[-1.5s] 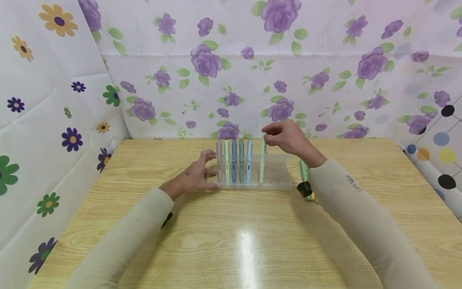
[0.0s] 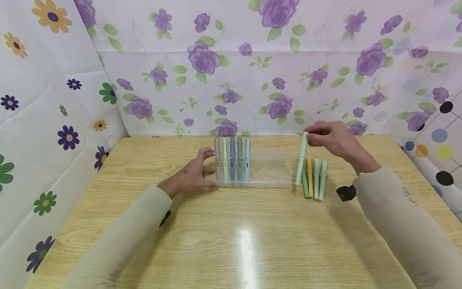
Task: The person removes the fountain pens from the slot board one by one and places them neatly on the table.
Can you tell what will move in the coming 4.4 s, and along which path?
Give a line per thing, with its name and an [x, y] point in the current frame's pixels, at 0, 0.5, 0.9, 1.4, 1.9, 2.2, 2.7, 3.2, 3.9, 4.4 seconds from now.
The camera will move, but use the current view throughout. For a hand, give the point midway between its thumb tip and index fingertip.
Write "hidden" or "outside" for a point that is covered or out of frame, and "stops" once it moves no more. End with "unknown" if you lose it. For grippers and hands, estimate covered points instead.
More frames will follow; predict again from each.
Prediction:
pale mint green fountain pen: [302, 158] [319, 164] [326, 168] [334, 176] [337, 181] [336, 183] [332, 183] [330, 182] [332, 184] [328, 185]
right hand: [302, 134] [318, 138] [325, 143] [333, 152] [335, 158] [333, 161] [329, 161] stops

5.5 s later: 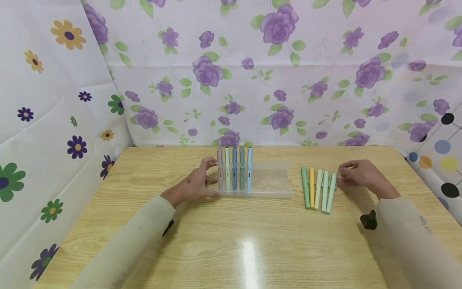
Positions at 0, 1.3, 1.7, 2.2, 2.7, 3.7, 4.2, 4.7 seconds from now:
light blue fountain pen: [249, 169] [249, 169] [249, 169] [249, 169] [250, 169] [255, 164] [263, 162] [277, 163]
right hand: [332, 167] [281, 145] [266, 146] [255, 148] [246, 150] [253, 142] [264, 140] [278, 139]

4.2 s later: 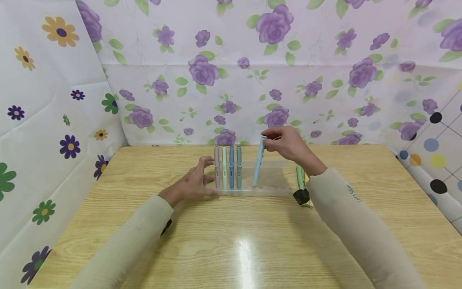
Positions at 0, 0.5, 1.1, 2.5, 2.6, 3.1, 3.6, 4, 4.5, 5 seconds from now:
light blue fountain pen: [259, 161] [274, 162] [289, 162] [322, 167] [325, 167] [335, 172] [340, 179] [339, 186] [335, 190] [332, 193]
right hand: [260, 139] [274, 138] [290, 139] [325, 145] [328, 146] [337, 150] [340, 158] [340, 166] [337, 172] [335, 174]

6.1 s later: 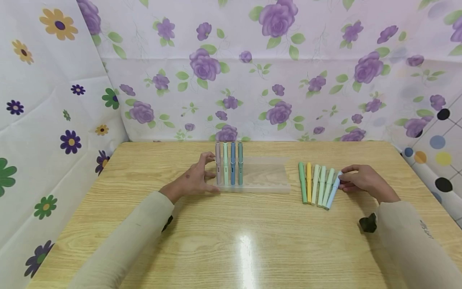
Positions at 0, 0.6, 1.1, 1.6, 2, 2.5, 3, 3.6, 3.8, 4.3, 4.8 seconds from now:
dark teal-grey fountain pen: [240, 165] [240, 165] [240, 165] [240, 165] [240, 165] [240, 165] [240, 165] [240, 165] [240, 165] [241, 164] [249, 159]
right hand: [334, 172] [331, 158] [311, 146] [290, 138] [277, 137] [262, 139] [249, 140] [239, 145] [237, 144] [237, 144] [247, 137]

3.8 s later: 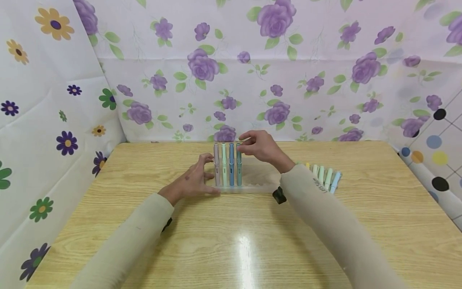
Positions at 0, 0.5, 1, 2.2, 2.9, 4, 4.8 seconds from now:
dark teal-grey fountain pen: [239, 165] [239, 165] [248, 160] [271, 156] [301, 153] [338, 171] [343, 188]
right hand: [235, 145] [235, 144] [245, 138] [274, 133] [304, 129] [341, 147] [346, 167]

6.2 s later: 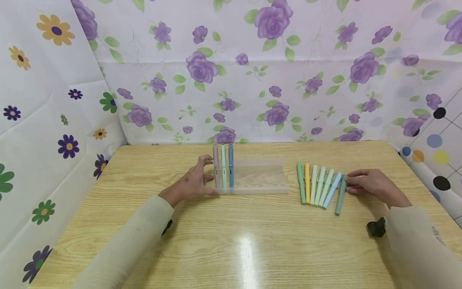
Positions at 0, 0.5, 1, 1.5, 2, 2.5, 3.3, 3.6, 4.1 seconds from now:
right hand: [340, 175] [339, 174] [339, 165] [320, 150] [299, 142] [282, 138] [257, 139] [247, 141] [235, 144]

